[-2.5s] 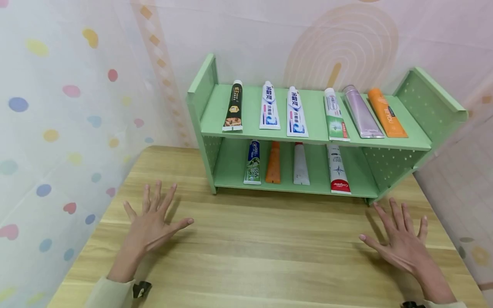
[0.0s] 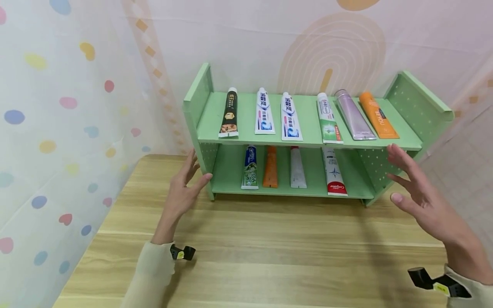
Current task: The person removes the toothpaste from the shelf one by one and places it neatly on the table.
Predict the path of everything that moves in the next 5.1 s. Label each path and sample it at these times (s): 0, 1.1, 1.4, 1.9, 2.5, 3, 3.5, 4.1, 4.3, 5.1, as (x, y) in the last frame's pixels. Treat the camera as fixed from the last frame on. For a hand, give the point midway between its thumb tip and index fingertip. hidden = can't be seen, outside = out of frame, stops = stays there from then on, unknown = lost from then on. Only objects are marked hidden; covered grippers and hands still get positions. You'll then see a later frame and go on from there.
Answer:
orange toothpaste tube with blue logo: (378, 116) (378, 116) (378, 116) (378, 116) (378, 116) (378, 116) (378, 116) (377, 116) (381, 114) (386, 108)
right hand: (376, 170) (385, 127) (385, 114) (375, 99) (369, 97) (365, 105) (361, 109) (361, 109) (365, 106) (370, 101)

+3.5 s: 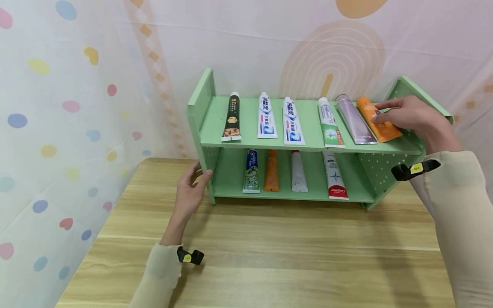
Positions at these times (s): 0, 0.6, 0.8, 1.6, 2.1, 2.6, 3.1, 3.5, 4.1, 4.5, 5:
orange toothpaste tube with blue logo: (378, 120) (378, 120) (382, 118) (386, 112) (388, 118) (391, 133) (384, 153) (377, 167) (372, 183) (373, 191) (368, 199)
right hand: (361, 114) (361, 113) (365, 110) (370, 105) (370, 113) (375, 128) (370, 146) (366, 161) (362, 178) (361, 186) (354, 193)

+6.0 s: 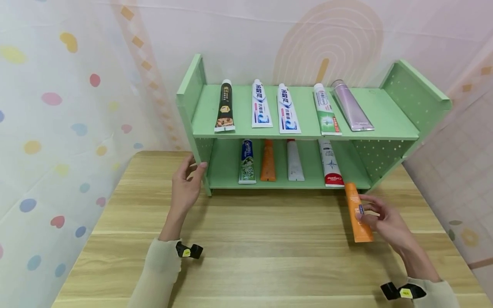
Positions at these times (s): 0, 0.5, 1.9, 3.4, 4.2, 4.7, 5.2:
orange toothpaste tube with blue logo: (358, 213) (354, 225) (352, 229) stops
right hand: (344, 205) (339, 217) (340, 222) (346, 188) (364, 167) (374, 151) (380, 128)

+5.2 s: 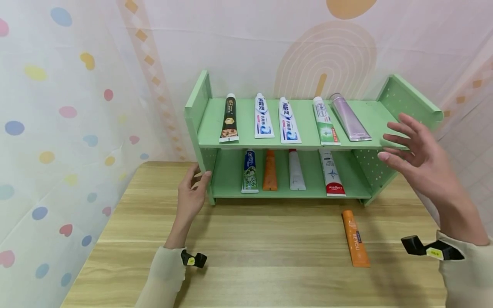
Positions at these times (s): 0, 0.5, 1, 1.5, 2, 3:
right hand: (376, 137) (373, 122) (361, 110) (350, 106) (341, 107) (330, 111)

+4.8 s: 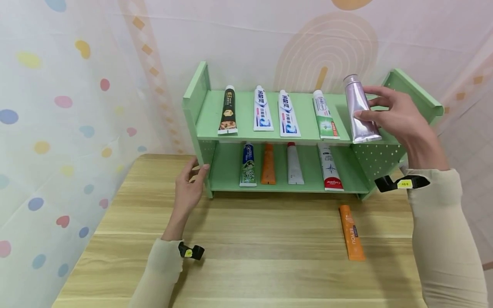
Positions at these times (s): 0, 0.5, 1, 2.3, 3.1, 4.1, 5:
metallic lilac toothpaste tube: (360, 110) (363, 111) (367, 121) (379, 157) (385, 183) (378, 210) (372, 230)
right hand: (345, 102) (347, 104) (353, 114) (368, 150) (372, 175) (363, 198) (355, 218)

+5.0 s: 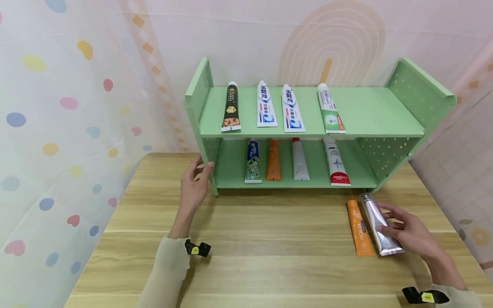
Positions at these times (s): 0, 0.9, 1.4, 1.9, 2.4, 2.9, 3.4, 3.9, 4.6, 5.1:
right hand: (362, 214) (362, 218) (365, 219) (361, 207) (360, 190) (361, 180) (363, 169) (362, 154) (355, 125) (349, 106)

